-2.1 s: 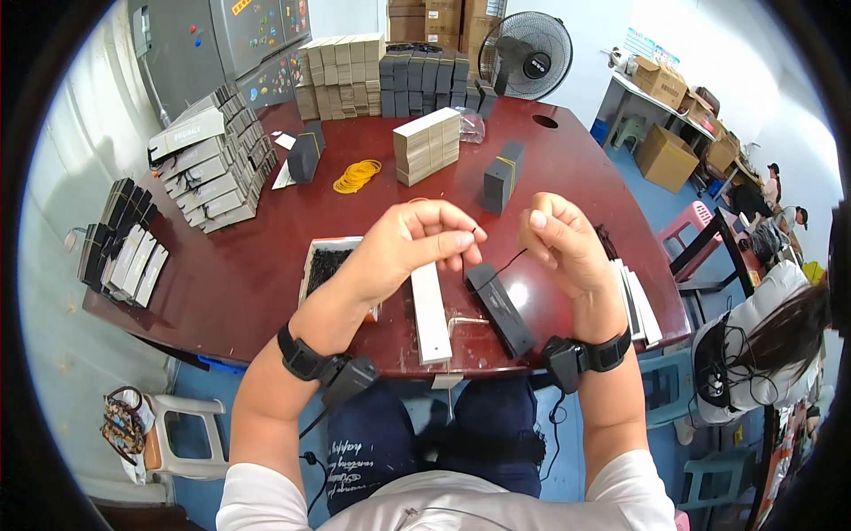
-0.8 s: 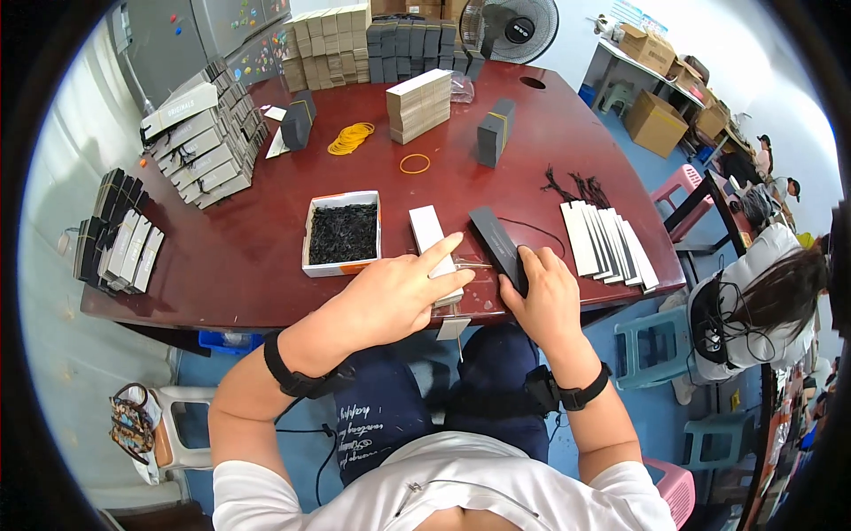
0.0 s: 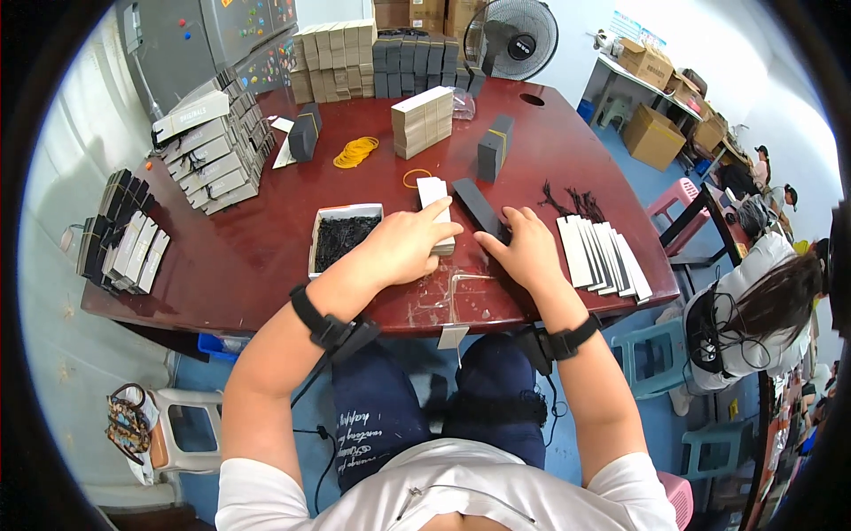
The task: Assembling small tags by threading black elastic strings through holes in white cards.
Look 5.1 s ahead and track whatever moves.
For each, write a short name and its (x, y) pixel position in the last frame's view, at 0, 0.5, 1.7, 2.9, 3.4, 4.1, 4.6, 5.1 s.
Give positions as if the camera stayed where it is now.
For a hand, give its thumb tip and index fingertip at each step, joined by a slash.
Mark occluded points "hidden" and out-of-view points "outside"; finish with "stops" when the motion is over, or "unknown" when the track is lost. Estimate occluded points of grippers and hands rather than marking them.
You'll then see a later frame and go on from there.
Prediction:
black elastic string: (512, 208) (490, 175) (433, 131) (442, 162) (446, 211) (438, 210) (433, 219) (432, 215)
left hand: (432, 257)/(454, 229) (462, 212)/(483, 203) (324, 137)/(338, 146) (357, 147)/(361, 162) (417, 171)/(426, 167) (424, 175)/(433, 173) stops
right hand: (490, 233)/(511, 217) (495, 149)/(480, 135) (538, 132)/(532, 124) (521, 135)/(508, 134) (452, 173)/(446, 175) (443, 182)/(432, 190) (445, 182)/(440, 194) (446, 179)/(442, 184)

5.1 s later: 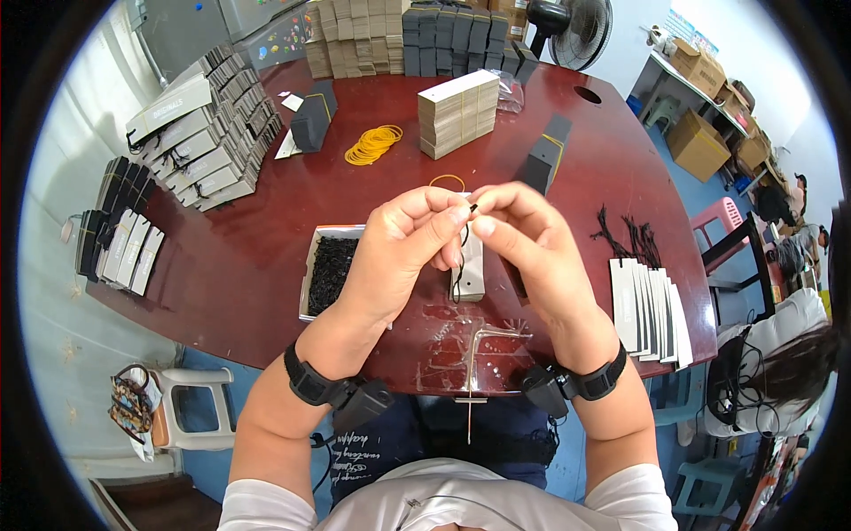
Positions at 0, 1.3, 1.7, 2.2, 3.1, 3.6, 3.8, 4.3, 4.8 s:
box of black fasteners: (330, 271) (330, 271) (361, 300) (398, 250) (354, 233) stops
black elastic string: (460, 265) (462, 251) (476, 254) (472, 256) (472, 256) (468, 251) stops
left hand: (456, 211)/(470, 210) (450, 214)/(455, 208) (402, 251)/(386, 250) (406, 232)/(416, 214) (441, 213)/(443, 210) (468, 229)/(471, 221) (468, 226)/(473, 212) (458, 210)/(456, 204) (469, 225)/(463, 222)
right hand: (485, 218)/(478, 222) (481, 224)/(475, 225) (494, 209)/(487, 207) (490, 209)/(485, 207) (486, 213)/(481, 208) (481, 220)/(478, 217) (483, 217)/(478, 215) (490, 207)/(487, 205) (486, 215)/(484, 212)

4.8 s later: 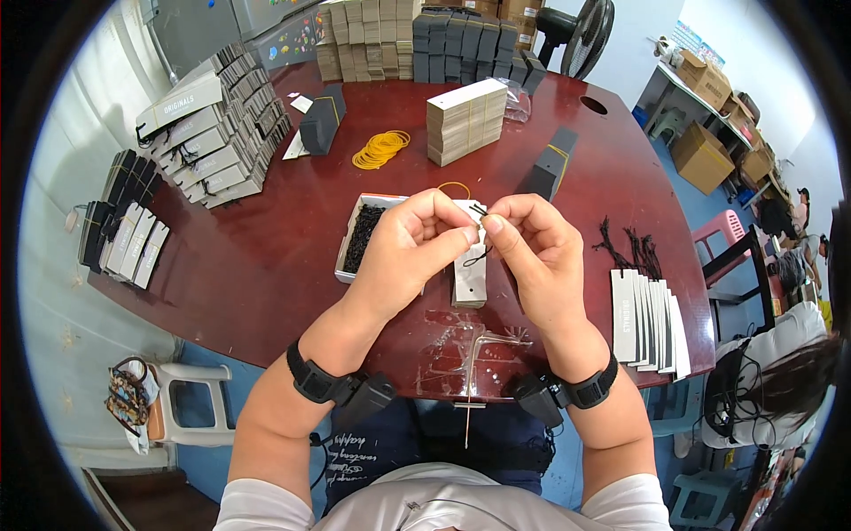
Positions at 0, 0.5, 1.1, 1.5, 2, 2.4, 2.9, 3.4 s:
black elastic string: (475, 256) (471, 266) (478, 260) (475, 263) (463, 270) (486, 245) (469, 215) (465, 212)
left hand: (472, 232)/(466, 229) (460, 219)/(452, 214) (464, 228)/(457, 227) (470, 225)/(467, 221) (452, 213)/(465, 210) (464, 233)/(469, 227) (468, 234)/(469, 221) (466, 228)/(465, 220)
right hand: (489, 223)/(487, 221) (485, 228)/(489, 227) (482, 232)/(488, 232) (492, 223)/(488, 221) (477, 238)/(468, 234) (494, 227)/(503, 236) (495, 222)/(488, 205) (487, 230)/(493, 224)

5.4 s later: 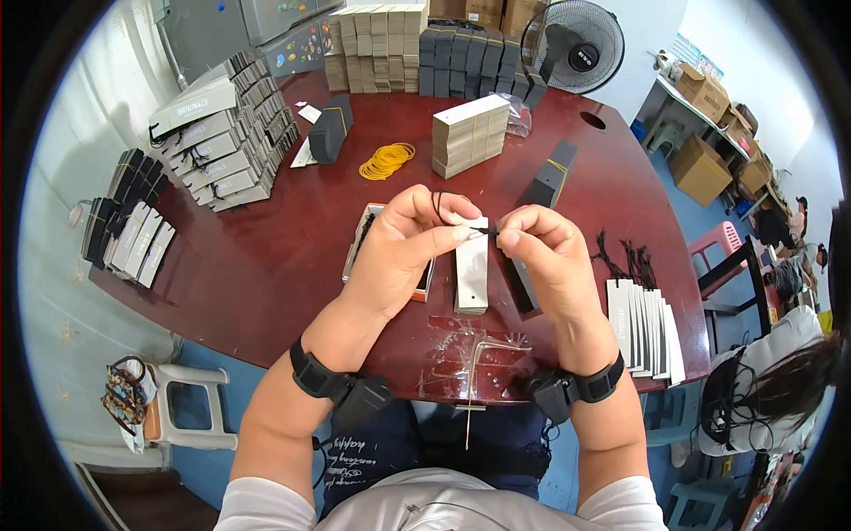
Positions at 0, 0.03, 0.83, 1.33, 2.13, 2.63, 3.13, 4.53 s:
black elastic string: (445, 216) (445, 216) (492, 433) (486, 461) (484, 505) (486, 486) (478, 463) (519, 441)
white card tag: (471, 408) (471, 408) (471, 408) (471, 408) outside (478, 512) hidden (531, 495)
left hand: (467, 242)/(449, 232) (463, 238)/(448, 227) (438, 404)/(435, 420) (455, 424)/(458, 430) (464, 461)/(461, 462) (451, 420)/(458, 431) (476, 464)/(499, 451) (454, 418)/(473, 397)
right hand: (500, 238)/(498, 235) (504, 237)/(503, 234) (530, 452)/(535, 452) (505, 475)/(509, 473) (495, 527)/(501, 523) (502, 509)/(507, 507) (515, 477)/(524, 473) (541, 478)/(536, 476)

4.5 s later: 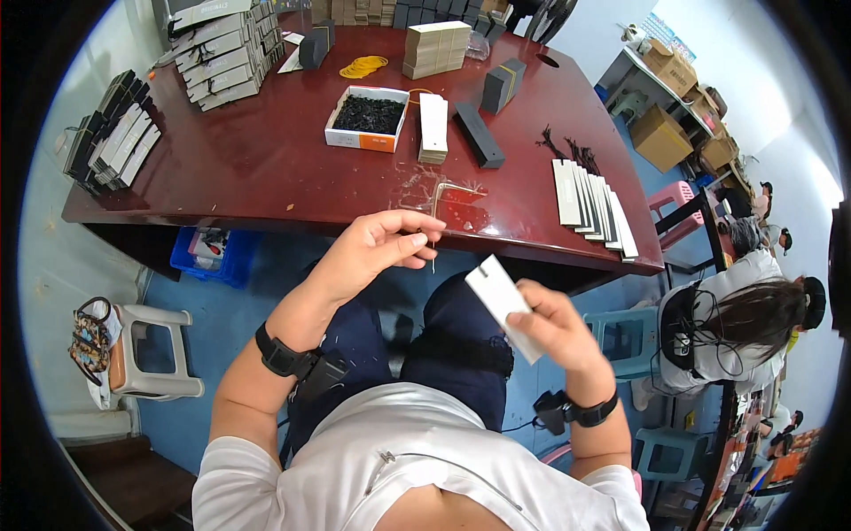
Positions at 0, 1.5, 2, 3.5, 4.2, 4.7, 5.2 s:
white card tag: hidden (430, 110) (404, 86) (410, 311) (428, 288) (438, 238) (436, 245)
black card tag: hidden (476, 128) (523, 110) (430, 286) (435, 239) hidden hidden
left hand: (420, 237)/(436, 224) (439, 157)/(446, 144) (373, 89)/(382, 75) (411, 299)/(418, 292) (429, 280)/(435, 269) (422, 246)/(438, 231) (394, 250)/(413, 225)
right hand: (511, 314)/(506, 316) (483, 156)/(507, 156) (541, 155)/(547, 154) (442, 284)/(449, 281) (452, 249)/(458, 243) (492, 331)/(492, 326) (481, 339)/(482, 336)

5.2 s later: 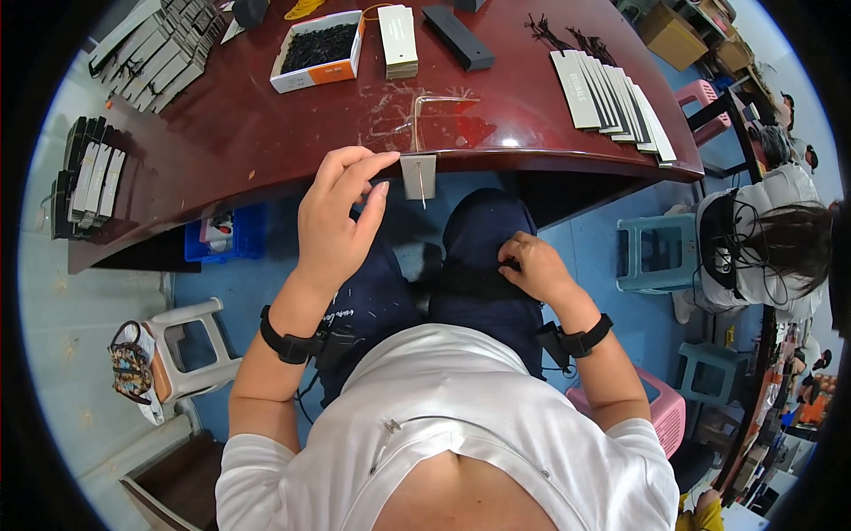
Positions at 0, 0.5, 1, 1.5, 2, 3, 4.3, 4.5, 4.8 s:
black elastic string: hidden hidden (494, 239) outside outside outside (395, 11) stops
left hand: (379, 188)/(392, 155) (404, 217)/(420, 202) (452, 258)/(460, 253) outside outside (407, 7)/(405, 2) outside stops
right hand: (508, 266)/(509, 263) (525, 250)/(526, 248) (535, 235)/(542, 229) (554, 5)/(545, 10) outside outside outside outside outside

